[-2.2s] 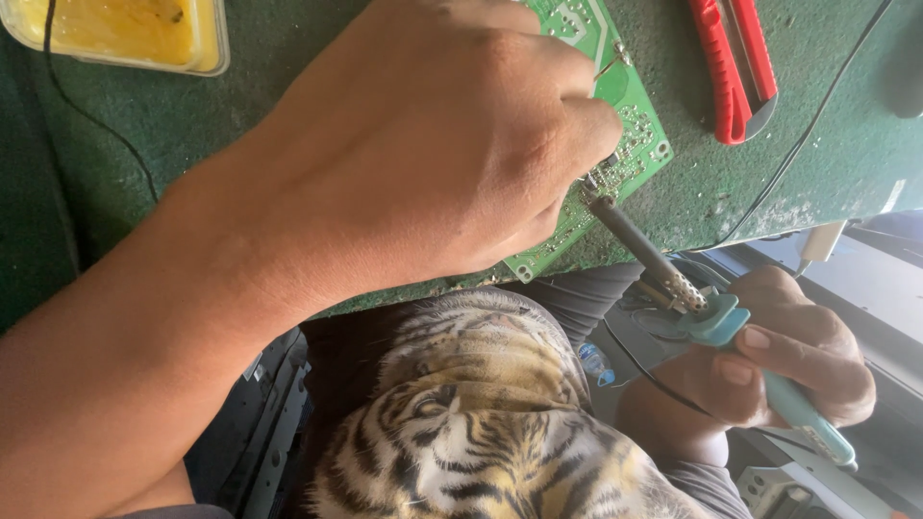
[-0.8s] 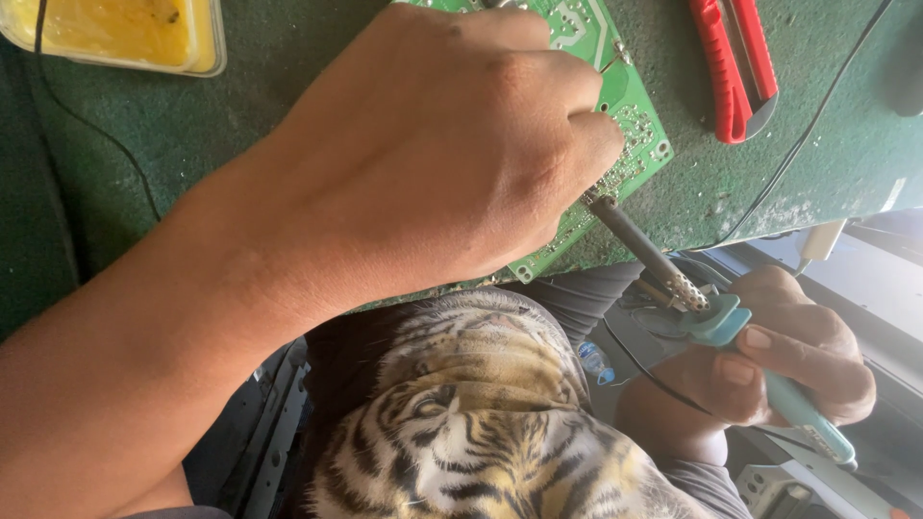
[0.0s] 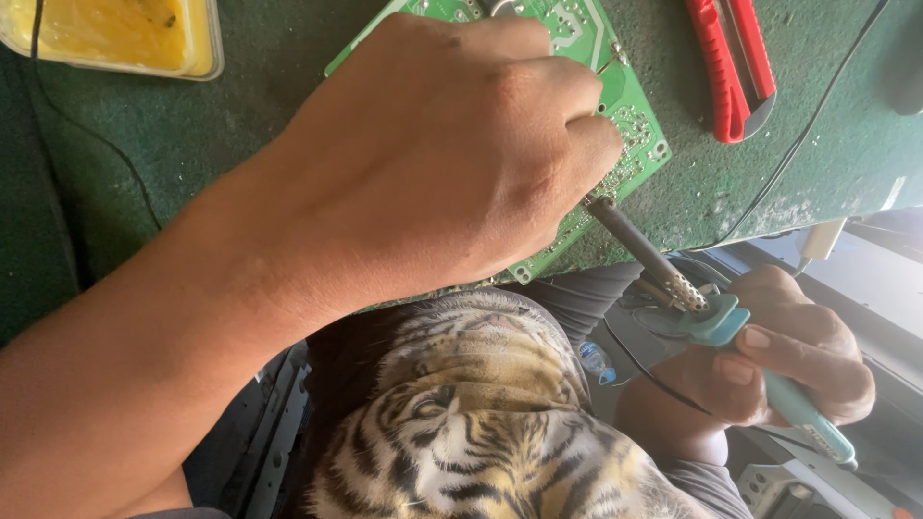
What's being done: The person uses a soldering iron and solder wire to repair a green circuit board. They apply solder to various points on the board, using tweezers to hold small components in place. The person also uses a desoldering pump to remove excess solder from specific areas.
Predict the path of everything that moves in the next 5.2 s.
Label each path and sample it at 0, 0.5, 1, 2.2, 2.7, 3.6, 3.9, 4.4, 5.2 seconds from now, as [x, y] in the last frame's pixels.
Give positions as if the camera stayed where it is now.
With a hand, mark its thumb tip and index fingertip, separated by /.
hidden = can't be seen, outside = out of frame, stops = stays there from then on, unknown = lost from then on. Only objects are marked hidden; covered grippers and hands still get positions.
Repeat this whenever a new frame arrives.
right hand: [742, 350]/[759, 346] [747, 350]/[761, 346] [749, 350]/[763, 347] [765, 351]/[775, 356] [760, 345]/[767, 350] [755, 349]/[767, 350] [755, 347]/[765, 352] [764, 349]/[780, 357] [767, 340]/[767, 351]

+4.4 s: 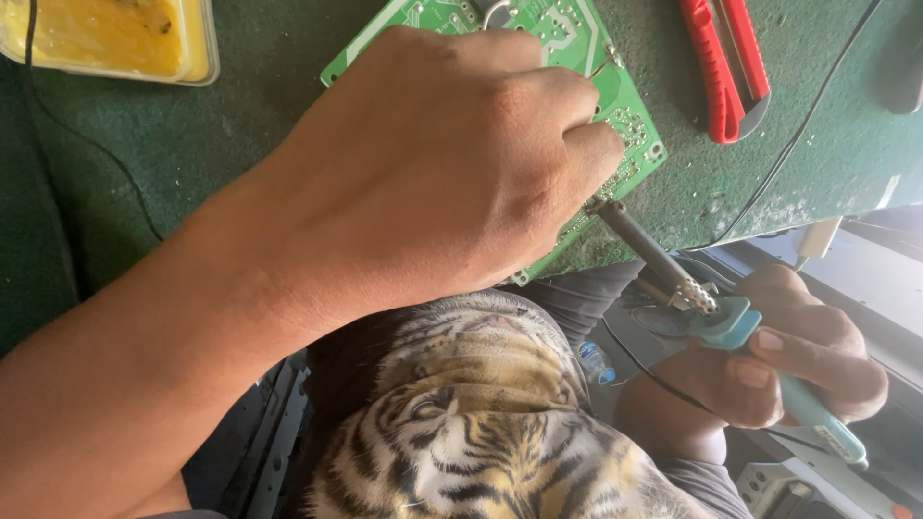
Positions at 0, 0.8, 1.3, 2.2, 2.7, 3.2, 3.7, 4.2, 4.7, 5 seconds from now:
teal-handled soldering iron: [724, 321] [715, 318] [715, 318] [871, 360] [896, 293] [800, 324] [733, 318] [722, 312] stops
left hand: [526, 134]/[502, 192] [527, 138]/[503, 195] [526, 142]/[501, 192] [532, 155]/[503, 195] [549, 175]/[535, 192] [539, 164]/[516, 188] [530, 149]/[507, 190] [528, 143]/[510, 191] stops
right hand: [761, 347]/[777, 355] [764, 338]/[763, 349] [750, 348]/[762, 345] outside/[920, 389] [889, 398]/[826, 363] [834, 364]/[854, 359] [773, 347]/[795, 349] [759, 344]/[780, 340] [755, 340]/[780, 338] [757, 343]/[777, 332]

